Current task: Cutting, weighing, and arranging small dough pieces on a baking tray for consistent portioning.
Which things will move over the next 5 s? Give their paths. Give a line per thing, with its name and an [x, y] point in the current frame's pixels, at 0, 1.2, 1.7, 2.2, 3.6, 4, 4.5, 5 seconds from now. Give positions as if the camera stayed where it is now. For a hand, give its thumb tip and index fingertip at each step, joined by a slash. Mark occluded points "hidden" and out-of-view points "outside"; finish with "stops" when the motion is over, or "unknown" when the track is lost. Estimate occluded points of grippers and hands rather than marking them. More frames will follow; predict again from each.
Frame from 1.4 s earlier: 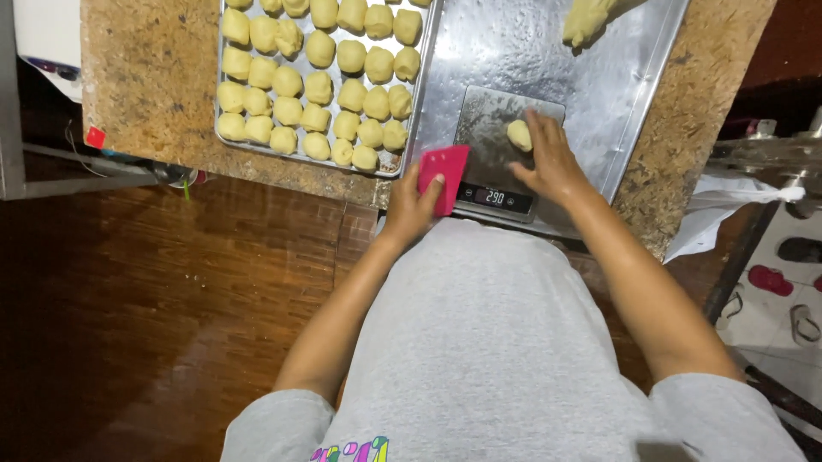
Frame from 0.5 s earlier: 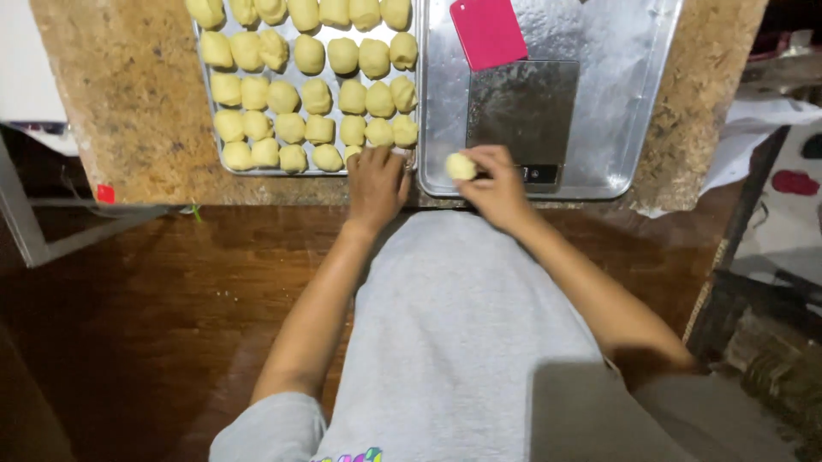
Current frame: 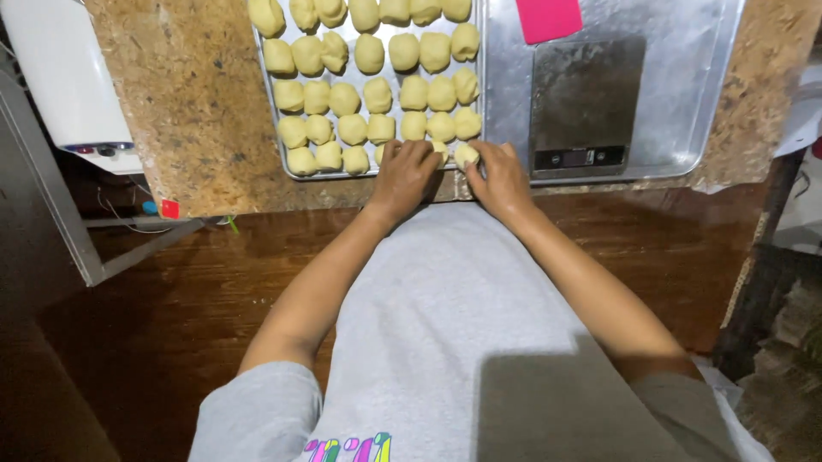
pink plastic dough scraper: [548, 13] [548, 13] outside [592, 28] [555, 66] outside outside [576, 19]
left hand: [432, 167]/[436, 165] [466, 154]/[461, 144] [522, 148]/[516, 139] [634, 18]/outside [582, 44]/[563, 38] outside outside [615, 7]/outside
right hand: [467, 169]/[468, 149] [541, 70]/[547, 50] [542, 0]/outside outside outside outside outside [649, 83]/[643, 53]

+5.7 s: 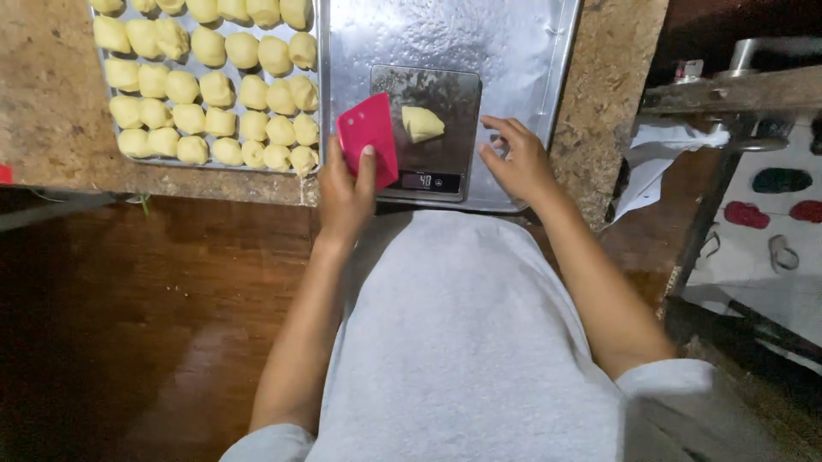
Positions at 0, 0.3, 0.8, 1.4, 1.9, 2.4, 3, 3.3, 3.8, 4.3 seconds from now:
pink plastic dough scraper: [369, 141] [417, 129] [447, 98] [344, 127] [388, 140] [451, 108] [340, 133] [372, 131] [361, 140] [352, 151]
small yellow dough ball: [421, 123] [421, 123] [421, 123] [421, 123] [420, 121] [425, 116] [425, 116] [425, 116] [414, 127] [417, 97]
left hand: [373, 149]/[364, 142] [423, 141]/[410, 122] [435, 127]/[435, 99] [343, 132]/[330, 129] [397, 149]/[378, 128] [436, 132]/[435, 110] [339, 139]/[327, 136] [371, 138]/[361, 130] [367, 146]/[346, 132] [350, 157]/[337, 147]
right hand: [481, 148]/[479, 120] [458, 144]/[455, 120] [457, 139]/[452, 129] [503, 97]/[509, 73] [430, 129]/[426, 110] [450, 147]/[449, 137] [504, 76]/[512, 64] [445, 110]/[435, 95] [421, 149]/[409, 114] [411, 122]/[413, 77]

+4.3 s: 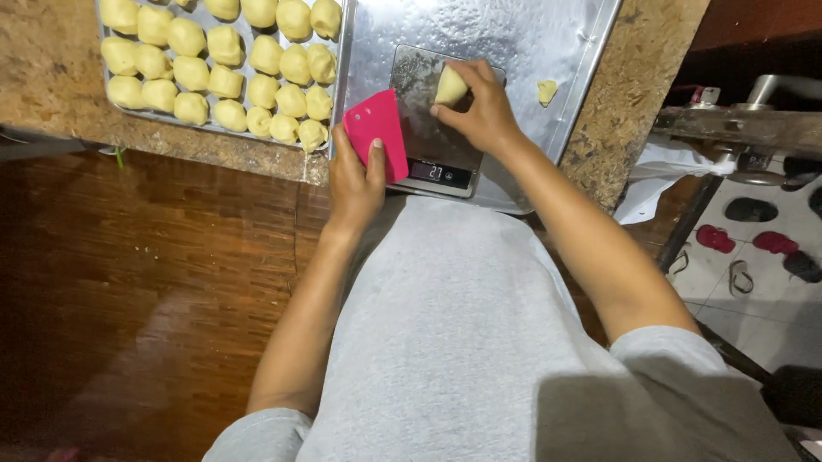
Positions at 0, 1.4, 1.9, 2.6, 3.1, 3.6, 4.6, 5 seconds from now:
pink plastic dough scraper: [378, 135] [383, 134] [372, 137] [369, 138] [372, 138] [374, 139] [369, 148] [366, 151]
small yellow dough ball: [450, 86] [436, 113] [442, 102] [436, 102] [443, 91] [430, 119] [442, 106] [435, 103]
left hand: [376, 141]/[362, 128] [385, 140]/[372, 129] [372, 141]/[358, 127] [368, 143]/[356, 131] [371, 142]/[357, 131] [378, 143]/[364, 132] [369, 152]/[355, 144] [365, 152]/[353, 145]
right hand: [436, 111]/[445, 63] [443, 108]/[431, 101] [439, 112]/[437, 78] [440, 102]/[431, 78] [445, 77]/[443, 68] [444, 112]/[427, 109] [449, 122]/[436, 105] [441, 110]/[433, 94]

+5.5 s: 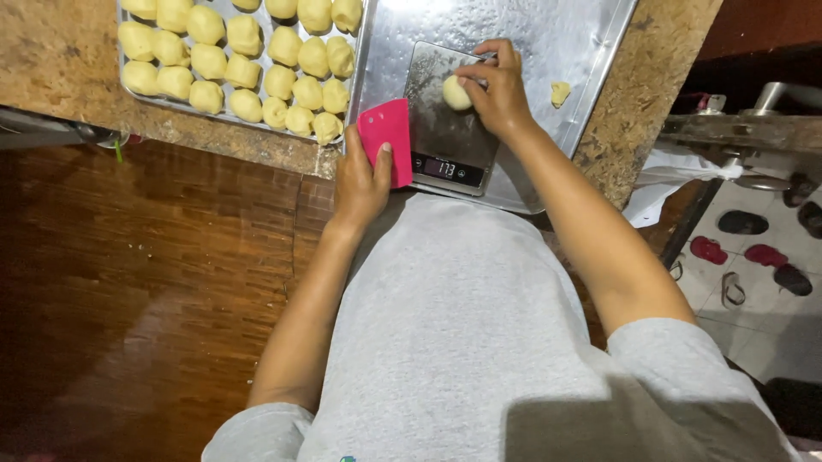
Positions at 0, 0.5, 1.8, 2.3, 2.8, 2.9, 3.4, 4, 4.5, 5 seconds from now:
pink plastic dough scraper: [385, 142] [384, 146] [355, 165] [369, 154] [305, 115] [292, 108] [233, 60] outside outside outside
small yellow dough ball: [457, 91] [454, 110] [466, 96] [456, 102] [445, 116] [450, 118] [412, 72] outside outside outside
left hand: [384, 146]/[372, 137] [384, 148]/[373, 139] [354, 168]/[342, 153] [365, 159]/[349, 135] [301, 120]/[290, 101] [288, 111]/[277, 90] [234, 68]/[225, 46] outside outside outside
right hand: [460, 82]/[456, 72] [470, 106]/[449, 96] [482, 91]/[470, 82] [439, 119]/[447, 86] [442, 135]/[427, 91] [443, 132]/[431, 93] [378, 74]/[404, 32] outside outside outside

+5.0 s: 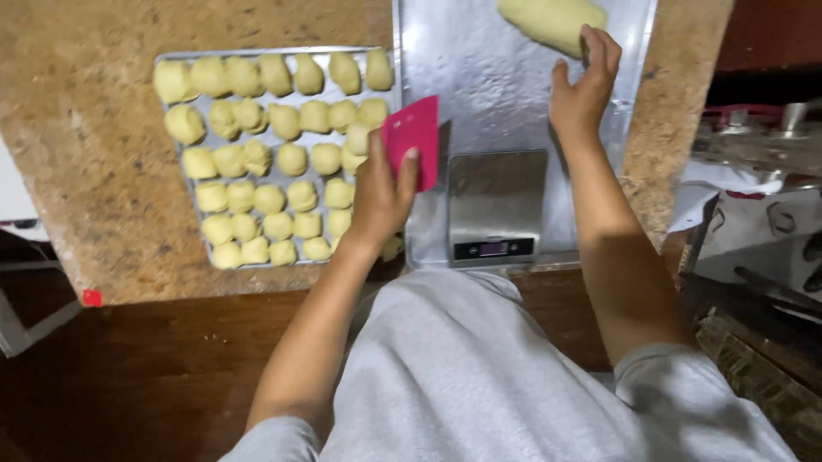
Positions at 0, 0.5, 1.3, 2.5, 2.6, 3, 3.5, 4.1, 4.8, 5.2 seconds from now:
pink plastic dough scraper: [412, 142] outside [491, 134] [537, 221] [533, 214] [550, 178] [481, 230] [498, 243] [526, 232] [614, 174]
small yellow dough ball: hidden hidden [517, 184] [505, 201] [505, 201] [505, 201] [505, 201] [504, 208] [512, 208] [517, 208]
left hand: [412, 151]/[397, 135] [604, 25]/[609, 6] [495, 138]/[469, 122] [527, 250]/[526, 231] [522, 245]/[523, 226] [538, 204]/[538, 185] [487, 236]/[464, 224] [499, 249]/[483, 240] [530, 239]/[514, 216] [594, 184]/[603, 169]
right hand: [563, 61]/[581, 28] [611, 28]/[613, 0] [535, 193]/[525, 173] [546, 236]/[546, 213] [542, 234]/[541, 208] [546, 221]/[542, 217] [585, 172]/[607, 148] [512, 206]/[495, 194] [604, 175]/[608, 158] [621, 174]/[607, 182]

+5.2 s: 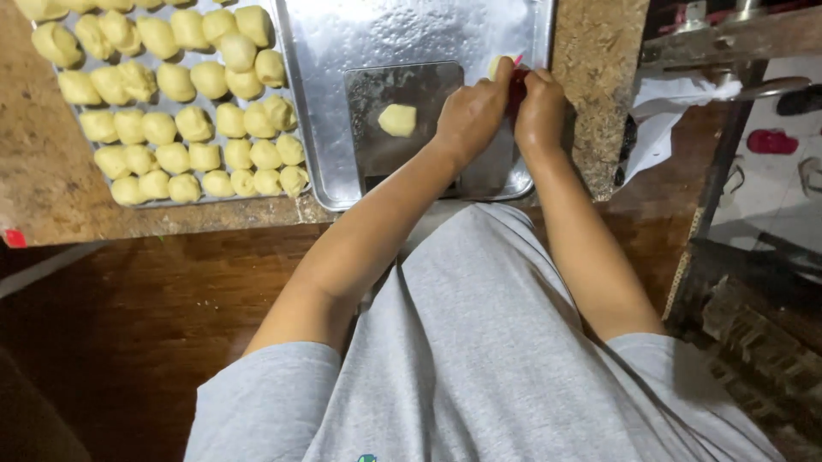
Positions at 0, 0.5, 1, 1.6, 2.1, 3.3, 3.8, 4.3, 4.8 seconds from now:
pink plastic dough scraper: [518, 77] [451, 61] [277, 163] [283, 161] [284, 155] [289, 159] [291, 157] [292, 160] [288, 165]
small yellow dough ball: [398, 121] [398, 121] [382, 119] [380, 104] [377, 108] [391, 123] [394, 132] [394, 134] [395, 113]
left hand: [497, 93]/[504, 72] [450, 63]/[440, 48] [273, 167]/[254, 158] [280, 166]/[264, 159] [282, 161]/[269, 154] [287, 161]/[272, 156] [294, 161]/[274, 153] [290, 165]/[278, 157] [285, 168]/[272, 162]
right hand: [532, 81]/[520, 93] [487, 110]/[482, 112] [394, 128]/[393, 118] [381, 89]/[380, 84] [391, 122]/[379, 89] [386, 138]/[377, 97] [403, 145]/[399, 113] [395, 135]/[392, 129] [392, 96]/[382, 80]

